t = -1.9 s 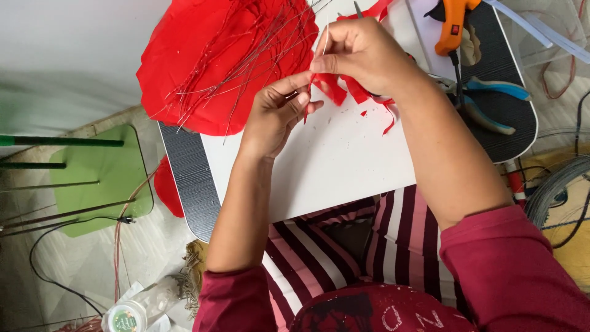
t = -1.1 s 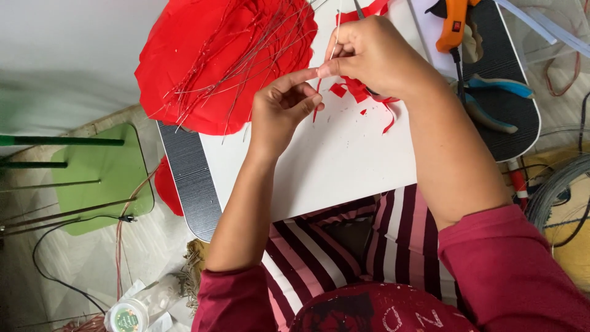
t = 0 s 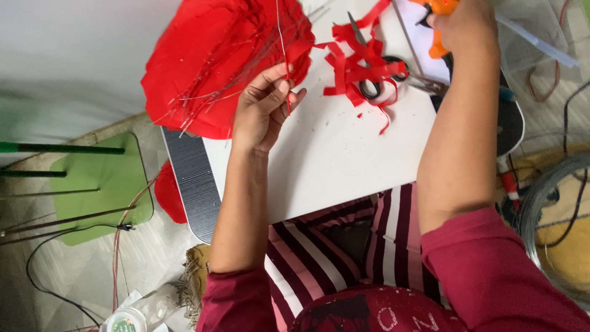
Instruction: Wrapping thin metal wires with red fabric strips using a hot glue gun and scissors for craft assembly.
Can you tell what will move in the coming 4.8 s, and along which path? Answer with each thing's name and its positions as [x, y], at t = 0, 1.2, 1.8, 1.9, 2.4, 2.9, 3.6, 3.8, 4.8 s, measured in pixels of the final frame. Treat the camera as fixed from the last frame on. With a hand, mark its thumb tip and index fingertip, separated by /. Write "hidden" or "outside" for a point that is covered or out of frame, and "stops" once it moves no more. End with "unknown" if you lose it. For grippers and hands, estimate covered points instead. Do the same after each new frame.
long red fabric strip: [334, 55] [318, 70] [318, 71] [319, 71] [319, 69] [320, 70] [319, 66] [319, 67] [325, 65]
orange hot glue gun: [441, 13] [357, 31] [356, 30] [357, 30] [360, 27] [361, 29] [365, 21] [365, 21] [460, 10]
right hand: [431, 18]/[456, 5] [350, 69]/[381, 39] [350, 66]/[380, 43] [349, 66]/[380, 46] [348, 61]/[379, 42] [351, 64]/[387, 45] [352, 57]/[380, 38] [353, 56]/[379, 33] outside

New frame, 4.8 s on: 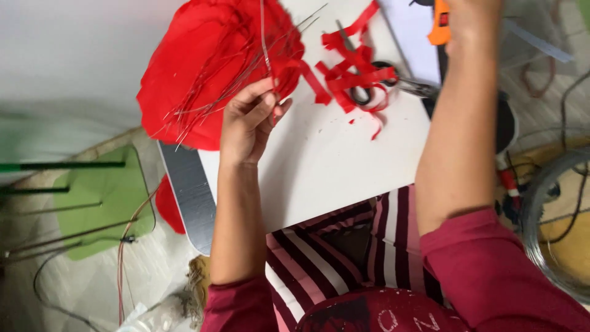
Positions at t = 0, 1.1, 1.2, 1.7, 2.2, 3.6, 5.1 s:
thin metal wire partly wrapped in red: [268, 63] [288, 69] [290, 69] [287, 77] [295, 80] [308, 85] [314, 86]
long red fabric strip: [310, 76] [309, 80] [310, 80] [311, 79] [312, 79] [320, 80] [325, 89]
orange hot glue gun: [442, 13] [420, 27] stops
left hand: [273, 100]/[273, 83] [287, 104]/[292, 86] [289, 105]/[294, 88] [294, 107]/[300, 94] [305, 112]/[303, 103] [304, 112]/[313, 111] [305, 114]/[309, 127]
right hand: outside [324, 39]/[299, 18] [309, 52]/[280, 50] [301, 72]/[307, 80] [306, 70]/[310, 80] [305, 73]/[308, 69] [309, 81]/[320, 87]

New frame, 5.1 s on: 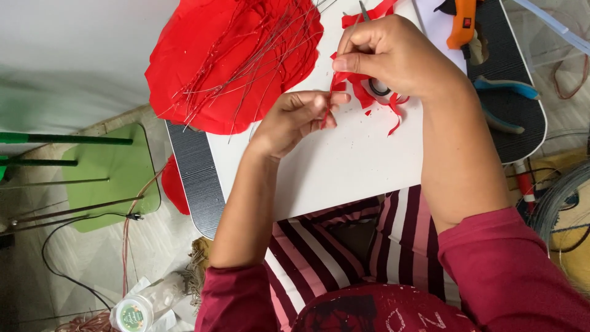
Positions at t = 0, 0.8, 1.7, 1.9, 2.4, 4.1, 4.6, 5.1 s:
thin metal wire partly wrapped in red: [336, 70] [332, 70] [332, 70] [332, 71] [327, 66] [325, 69] [314, 68] [310, 63]
long red fabric strip: [348, 74] [348, 72] [349, 75] [349, 75] [348, 73] [352, 79] [326, 66] [335, 53]
left hand: [324, 100]/[327, 115] [325, 92]/[337, 83] [328, 98]/[330, 89] [330, 106]/[331, 92] [324, 94]/[321, 68] [320, 90]/[316, 72] [313, 87]/[312, 71] [306, 87]/[306, 67]
right hand: [332, 64]/[343, 72] [333, 57]/[345, 68] [325, 60]/[336, 71] [327, 59]/[337, 70] [329, 53]/[333, 63] [328, 64]/[328, 62] [311, 67]/[312, 59] [372, 6]/[374, 33]

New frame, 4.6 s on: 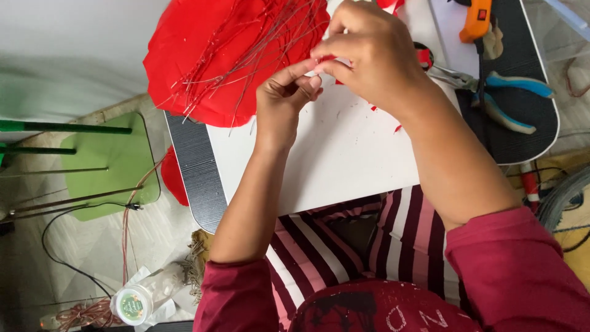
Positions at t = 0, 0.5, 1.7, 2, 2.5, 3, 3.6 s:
long red fabric strip: [332, 58] [342, 45] [355, 49] [356, 49] [351, 49] [355, 70] [360, 49]
left hand: [318, 81]/[318, 64] [311, 81]/[311, 59] [311, 91]/[322, 84] [323, 90]/[318, 77] [320, 84]/[317, 69] stops
right hand: [316, 59]/[318, 51] outside/[385, 25] [325, 64]/[330, 62] [327, 60]/[332, 59] [326, 56]/[327, 55] [326, 60]/[336, 61] [392, 2]/[380, 32]

